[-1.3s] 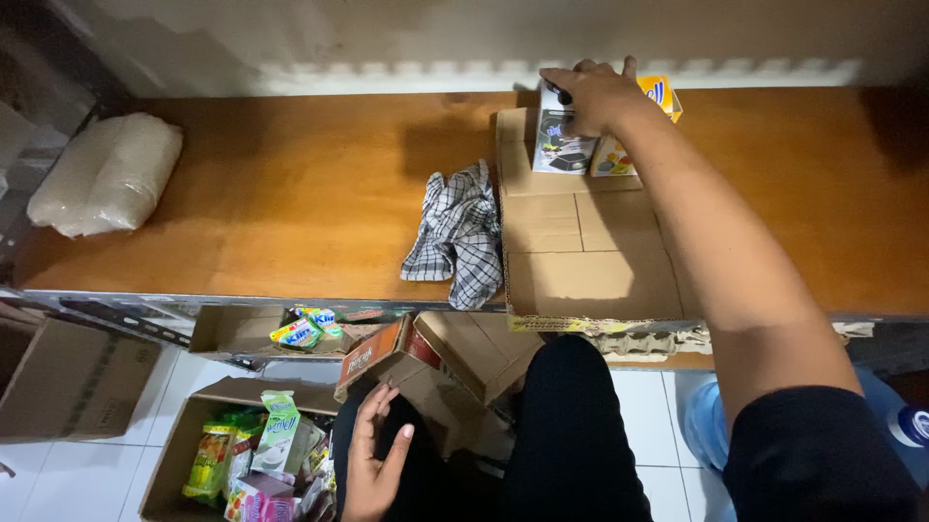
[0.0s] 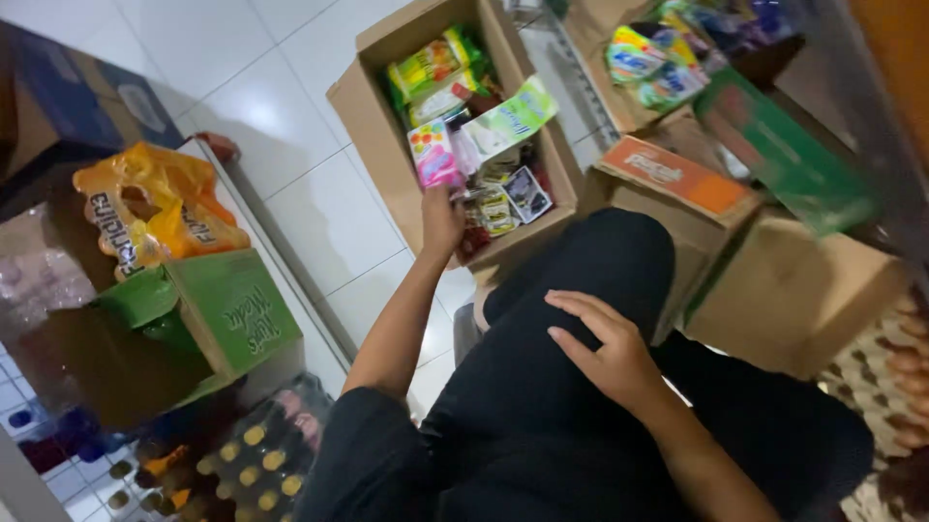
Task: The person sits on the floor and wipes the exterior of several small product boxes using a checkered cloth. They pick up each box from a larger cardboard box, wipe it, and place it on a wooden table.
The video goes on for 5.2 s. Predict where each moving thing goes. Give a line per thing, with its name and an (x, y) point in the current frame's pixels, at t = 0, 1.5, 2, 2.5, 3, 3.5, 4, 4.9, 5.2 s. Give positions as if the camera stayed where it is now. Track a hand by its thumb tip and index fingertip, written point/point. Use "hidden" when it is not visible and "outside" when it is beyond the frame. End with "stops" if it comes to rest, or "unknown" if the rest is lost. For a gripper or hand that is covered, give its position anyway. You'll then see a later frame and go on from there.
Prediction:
checkered cloth: outside outside outside outside outside (706, 270) (670, 337) (748, 291) (701, 330)
green Nutrijell box: (505, 125) (515, 193) (502, 207) (498, 219) (586, 274) (603, 252) (600, 258) (638, 316) (861, 291)
left hand: (459, 201)/(453, 188) (516, 236)/(520, 207) (515, 253)/(515, 230) (498, 244)/(491, 219) (573, 289)/(567, 228) (587, 281)/(611, 244) (592, 278)/(602, 254) (614, 326)/(632, 283) (802, 328)/(801, 174)
right hand: (555, 333)/(553, 301) (828, 312)/(857, 290) (860, 302)/(894, 282) outside outside (678, 296)/(714, 261) (662, 368)/(684, 348) (713, 316)/(737, 284) (719, 325)/(719, 306)

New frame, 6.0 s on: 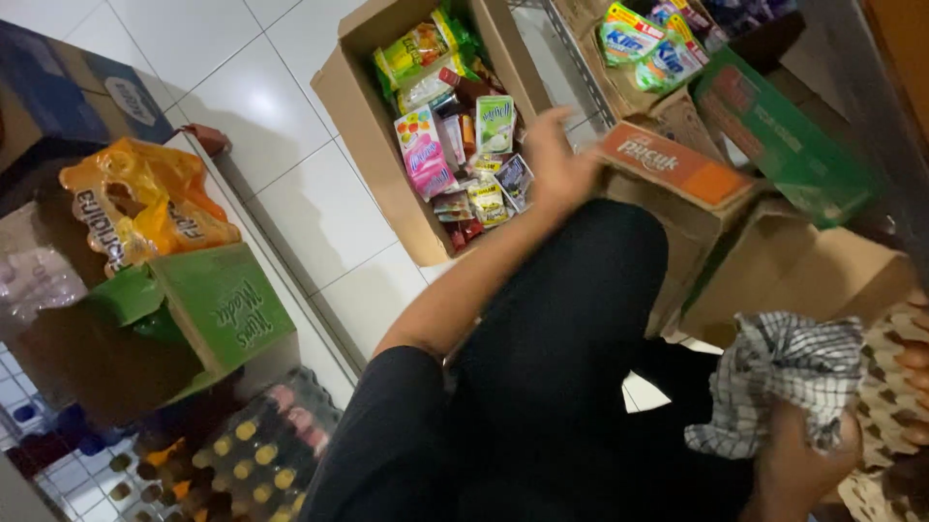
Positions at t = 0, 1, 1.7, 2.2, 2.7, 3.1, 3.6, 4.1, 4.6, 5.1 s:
checkered cloth: (777, 377) (730, 361) (586, 348) (715, 331) (776, 397) (728, 498) outside (856, 284) (849, 255) (862, 260)
green Nutrijell sachets: (495, 125) (495, 125) (626, 259) (617, 327) (656, 304) (748, 355) (882, 481) outside outside outside
left hand: (602, 144)/(565, 110) (489, 140)/(455, 112) (547, 259)/(602, 265) (618, 301)/(645, 285) (648, 293)/(661, 284) (735, 322)/(758, 322) (861, 408)/(871, 389) outside outside outside
right hand: (801, 397)/(793, 418) (737, 380)/(749, 364) (558, 371)/(567, 341) (662, 368)/(696, 324) (660, 394)/(672, 368) (772, 377)/(802, 355) outside outside outside outside

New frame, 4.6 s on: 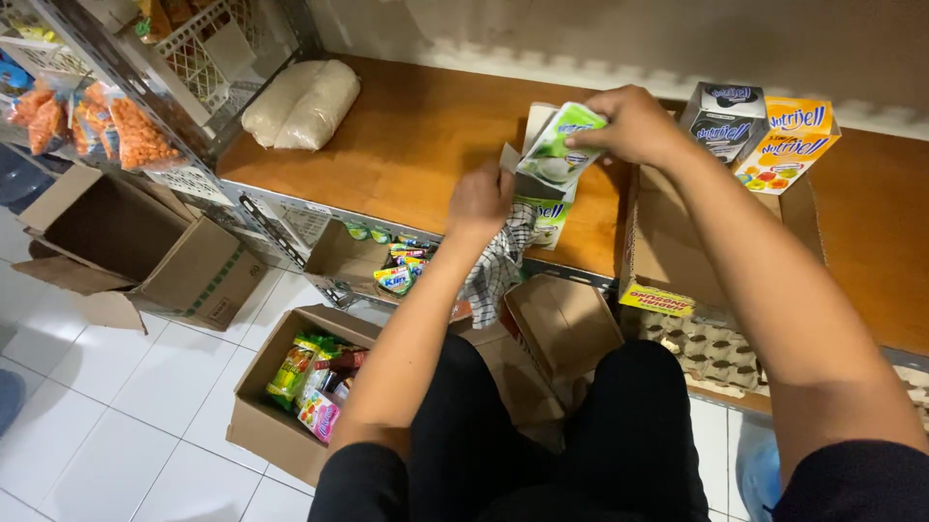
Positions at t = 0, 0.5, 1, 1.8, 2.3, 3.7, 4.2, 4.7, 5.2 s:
checkered cloth: (496, 264) (499, 262) (500, 265) (494, 277) (495, 271) (521, 269) (623, 260) (602, 267) (600, 249)
green Nutrijell box: (543, 203) (537, 208) (539, 214) (544, 202) (539, 199) (619, 153) (695, 111) (720, 109) (690, 122)
green Nutrijell sachets: (560, 145) (532, 168) (532, 183) (549, 186) hidden hidden hidden hidden hidden
left hand: (507, 170)/(500, 175) (504, 174)/(496, 178) (511, 181)/(505, 184) (539, 215)/(523, 177) (535, 208)/(507, 172) (560, 224)/(540, 144) (675, 181)/(629, 142) (641, 198)/(640, 147) (659, 185)/(653, 133)
right hand: (569, 139)/(574, 134) (540, 164)/(530, 138) (545, 171)/(545, 162) (560, 120)/(579, 86) (555, 186)/(549, 175) (636, 180)/(627, 86) (665, 152)/(725, 58) (696, 152)/(729, 54) (690, 156)/(714, 58)

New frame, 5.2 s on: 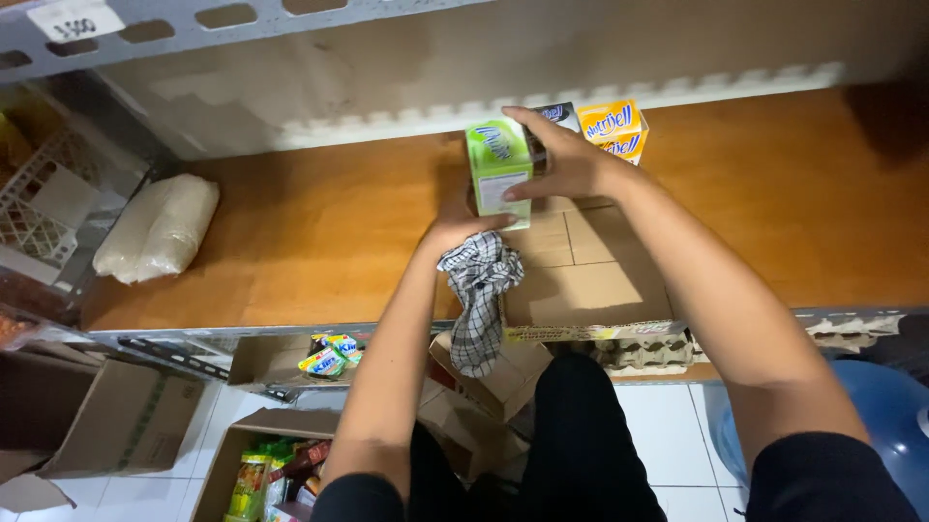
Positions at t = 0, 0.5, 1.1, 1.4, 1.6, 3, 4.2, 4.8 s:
checkered cloth: (479, 293) (474, 283) (474, 289) (474, 291) (476, 293) (448, 390) (476, 281) (477, 276)
green Nutrijell box: (501, 171) (502, 156) (502, 168) (527, 185) (525, 191) (546, 220) (467, 151) (478, 145)
black Nutrijell box: (556, 122) (548, 143) (553, 148) (552, 131) (549, 127) (546, 143) stops
orange Nutrijell box: (615, 133) (615, 133) (615, 133) (615, 133) (615, 133) (615, 133) (595, 154) (591, 151)
left hand: (509, 223)/(496, 174) (514, 200)/(511, 174) (510, 212)/(497, 176) (508, 221)/(499, 194) (504, 219)/(504, 196) (452, 316)/(433, 284) (487, 176)/(463, 171) (499, 166)/(475, 154)
right hand: (512, 200)/(504, 111) (550, 159)/(554, 88) (570, 160)/(553, 103) (570, 162)/(551, 101) (563, 175)/(542, 92) (578, 226)/(527, 185) (591, 185)/(614, 98) (588, 164)/(605, 91)

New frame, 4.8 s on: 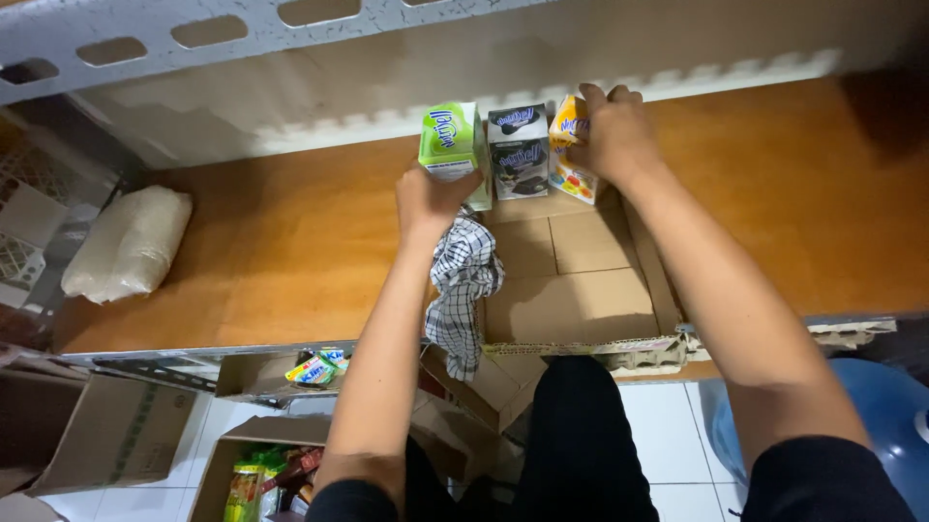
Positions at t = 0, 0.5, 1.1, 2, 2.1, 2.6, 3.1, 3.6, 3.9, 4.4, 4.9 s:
checkered cloth: (462, 287) (466, 285) (478, 277) (474, 290) (468, 290) (369, 437) (350, 486) (368, 504) (386, 500) (414, 499) (472, 409)
green Nutrijell box: (454, 152) (465, 151) (482, 146) (497, 171) (483, 173) (483, 173) (483, 173) (483, 173) (483, 173) (483, 173) (514, 184)
black Nutrijell box: (518, 151) (518, 151) (538, 168) (547, 160) (547, 160) (522, 161) (517, 141) (515, 172) (504, 176) (477, 206) (477, 206)
orange Nutrijell box: (575, 149) (590, 174) (609, 142) (596, 163) (596, 158) (558, 155) stops
left hand: (479, 172)/(453, 160) (492, 169)/(465, 154) (512, 168)/(480, 148) (496, 193)/(478, 162) (478, 196)/(458, 172) (313, 359)/(321, 359) (298, 409)/(309, 408) (326, 423)/(338, 419) (357, 414)/(368, 410) (420, 410)/(419, 387) (481, 320)/(463, 282)
right hand: (572, 164)/(586, 88) (557, 138)/(602, 75) (515, 159)/(533, 102) (590, 197)/(590, 108) (588, 191)/(597, 115) (509, 205)/(503, 126) (497, 178)/(503, 128) (527, 156)/(544, 118) (534, 160)/(548, 115) (505, 208)/(474, 127) (536, 194)/(511, 101)

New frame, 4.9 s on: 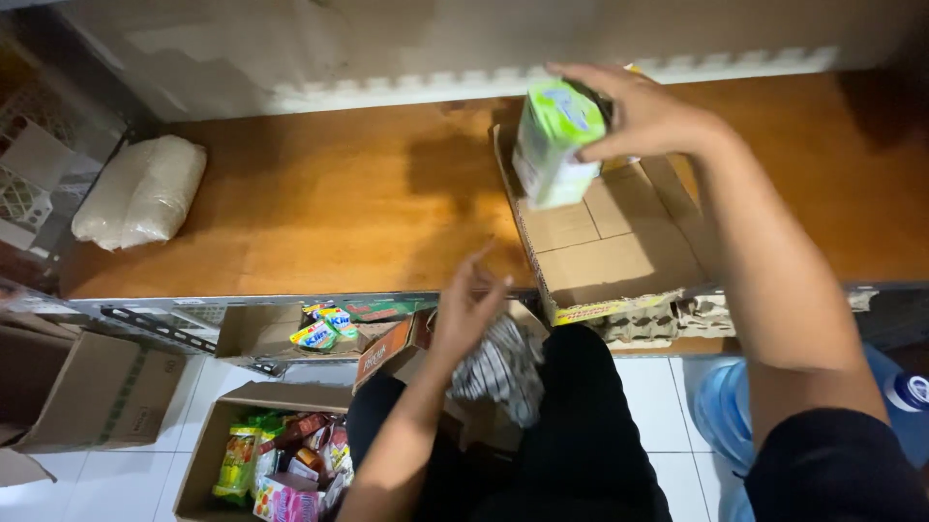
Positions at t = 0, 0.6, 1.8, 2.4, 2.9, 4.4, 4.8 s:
checkered cloth: (496, 370) (498, 378) (468, 300) (466, 296) (512, 294) (497, 361) (390, 446)
green Nutrijell box: (557, 142) (521, 277) (445, 201) (449, 192) (575, 134) (592, 166) (503, 218)
orange Nutrijell box: (633, 73) (633, 73) (613, 119) (600, 107) (616, 102) (616, 102) hidden
left hand: (509, 283)/(490, 245) (518, 315)/(519, 274) (446, 221)/(445, 209) (454, 220)/(450, 206) (545, 224)/(503, 169) (506, 312)/(494, 287) (337, 382)/(345, 384)
right hand: (578, 154)/(561, 55) (568, 207)/(525, 131) (618, 132)/(636, 55) (603, 130)/(604, 31) (579, 171)/(584, 103) (606, 209)/(626, 142) (509, 292)/(516, 280)

